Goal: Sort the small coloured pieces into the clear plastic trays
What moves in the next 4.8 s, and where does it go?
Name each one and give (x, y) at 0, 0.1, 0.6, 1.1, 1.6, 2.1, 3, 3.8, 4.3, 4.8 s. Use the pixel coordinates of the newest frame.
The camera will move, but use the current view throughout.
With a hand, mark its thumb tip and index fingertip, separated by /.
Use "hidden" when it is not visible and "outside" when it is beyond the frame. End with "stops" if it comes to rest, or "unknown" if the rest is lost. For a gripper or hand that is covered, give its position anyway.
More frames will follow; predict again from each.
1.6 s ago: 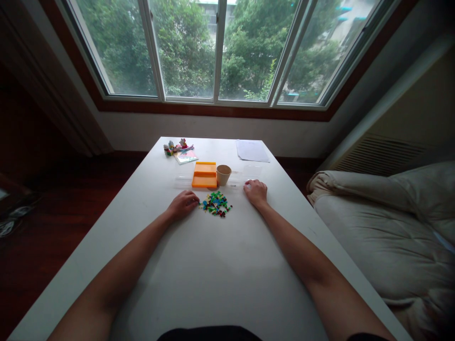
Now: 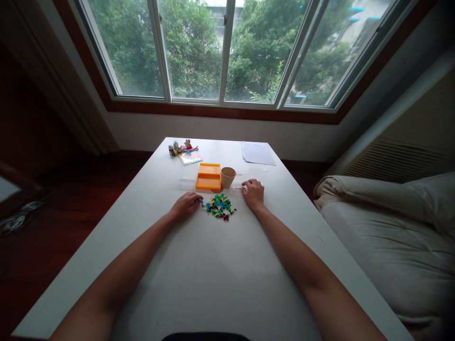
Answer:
small blue piece: (202, 200) (201, 200) (202, 197) (203, 199) (201, 200) (200, 198) (191, 189) hidden hidden hidden
small dark brown piece: hidden hidden hidden hidden hidden (231, 200) (234, 199) (234, 194) (234, 194) (238, 190)
left hand: (199, 203)/(204, 200) (199, 203)/(204, 200) (204, 200)/(206, 199) (204, 202)/(206, 201) (202, 202)/(204, 202) (201, 199)/(203, 197) (189, 189)/(193, 188) (186, 182)/(187, 176) (193, 188)/(195, 183) (194, 188)/(196, 186)
right hand: (244, 187)/(243, 185) (245, 187)/(243, 185) (247, 187)/(246, 183) (249, 188)/(248, 183) (241, 191)/(237, 190) (233, 202)/(230, 201) (235, 199)/(234, 198) (237, 197)/(235, 194) (237, 196)/(234, 194) (240, 192)/(237, 189)

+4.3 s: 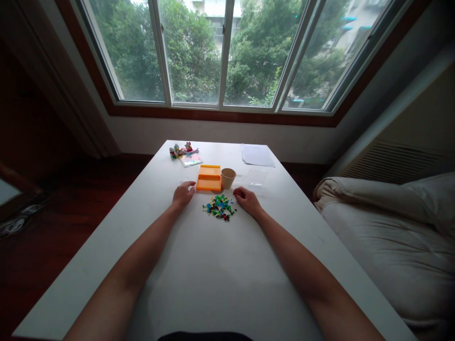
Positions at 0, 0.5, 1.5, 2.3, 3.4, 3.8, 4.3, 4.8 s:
small green piece: hidden hidden hidden hidden hidden (233, 199) (245, 188) (258, 184)
left hand: (194, 188)/(195, 183) (195, 188)/(197, 187) (204, 197)/(207, 188) (204, 195)/(208, 189) (204, 195)/(208, 191) (207, 196)/(212, 194) (204, 201)/(207, 202) (203, 205)/(206, 206)
right hand: (237, 196)/(234, 194) (240, 192)/(237, 189) (239, 190)/(239, 181) (242, 189)/(240, 183) (237, 197)/(233, 196) (235, 200)/(232, 200) (246, 189)/(245, 188) (261, 184)/(261, 180)

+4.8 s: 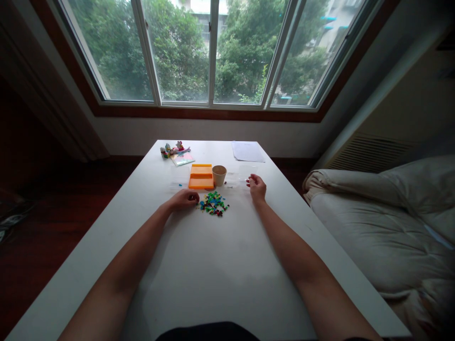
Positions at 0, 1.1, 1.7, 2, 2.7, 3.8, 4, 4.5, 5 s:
small light blue piece: (198, 200) (197, 197) (180, 180) stops
small dark brown piece: hidden hidden hidden hidden (227, 196) (232, 187) (236, 183) (231, 181) (231, 181)
left hand: (195, 202)/(198, 203) (198, 199)/(200, 199) (180, 181)/(181, 180) (175, 181)/(175, 180) (187, 185)/(189, 185) (186, 188)/(188, 183) (190, 190)/(193, 184) (193, 192)/(196, 186) (193, 192)/(196, 187)
right hand: (251, 178)/(251, 175) (235, 187)/(231, 186) (234, 188)/(230, 187) (234, 189)/(229, 187) (229, 197)/(226, 198) (232, 187)/(233, 186) (237, 183)/(238, 181) (245, 181)/(243, 179) (246, 183)/(244, 183)

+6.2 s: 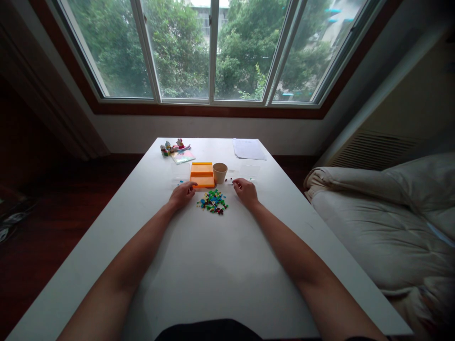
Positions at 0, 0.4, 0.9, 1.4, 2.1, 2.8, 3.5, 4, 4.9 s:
small green piece: hidden (218, 190) (228, 189) (230, 188) (249, 177) hidden hidden hidden hidden
small blue piece: hidden hidden hidden hidden hidden hidden (201, 197) (200, 196) (180, 178)
left hand: (194, 191)/(198, 185) (195, 191)/(198, 188) (195, 191)/(198, 189) (196, 191)/(199, 189) (198, 197)/(201, 197) (198, 199)/(202, 198) (197, 199)/(200, 198) (198, 200)/(201, 199) (181, 179)/(181, 178)
right hand: (235, 184)/(233, 184) (226, 195)/(216, 190) (231, 192)/(227, 191) (231, 189)/(230, 188) (253, 177)/(252, 174) (246, 180)/(242, 178) (242, 182)/(238, 180) stops

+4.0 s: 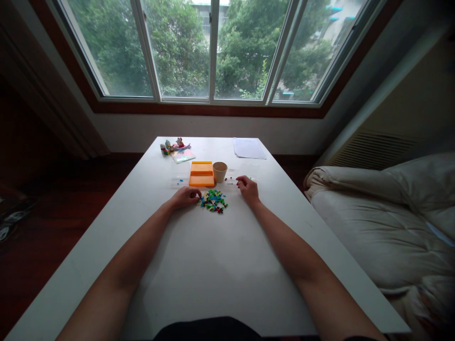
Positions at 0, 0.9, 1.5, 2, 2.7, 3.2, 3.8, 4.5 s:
small blue piece: (200, 195) (180, 177) (173, 178) stops
left hand: (198, 199)/(201, 198) (181, 178)/(181, 177) (174, 179)/(173, 179) (191, 186)/(192, 186) (196, 193)/(197, 193) (204, 192)/(206, 193) (210, 194)/(211, 193) (198, 185)/(198, 185)
right hand: (241, 181)/(237, 180) (240, 182)/(236, 181) (238, 183)/(234, 182) (228, 194)/(224, 194) (228, 194)/(226, 194) (219, 191)/(218, 191) (216, 194)/(215, 194) (221, 189)/(220, 188)

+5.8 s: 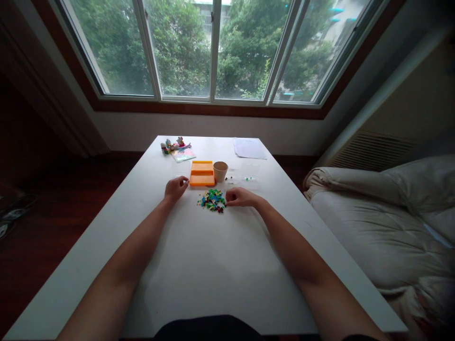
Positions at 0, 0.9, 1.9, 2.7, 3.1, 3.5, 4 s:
small dark piece: hidden hidden (226, 194) (226, 193) (227, 191) (231, 184) (234, 179)
left hand: (188, 182)/(188, 182) (198, 190)/(198, 190) (197, 191)/(199, 191) stops
right hand: (228, 205)/(230, 203) (226, 198)/(224, 196) (253, 176)/(255, 175) (230, 195)/(226, 194) (229, 193)/(227, 193) (233, 186)/(231, 184) (238, 180)/(237, 175)

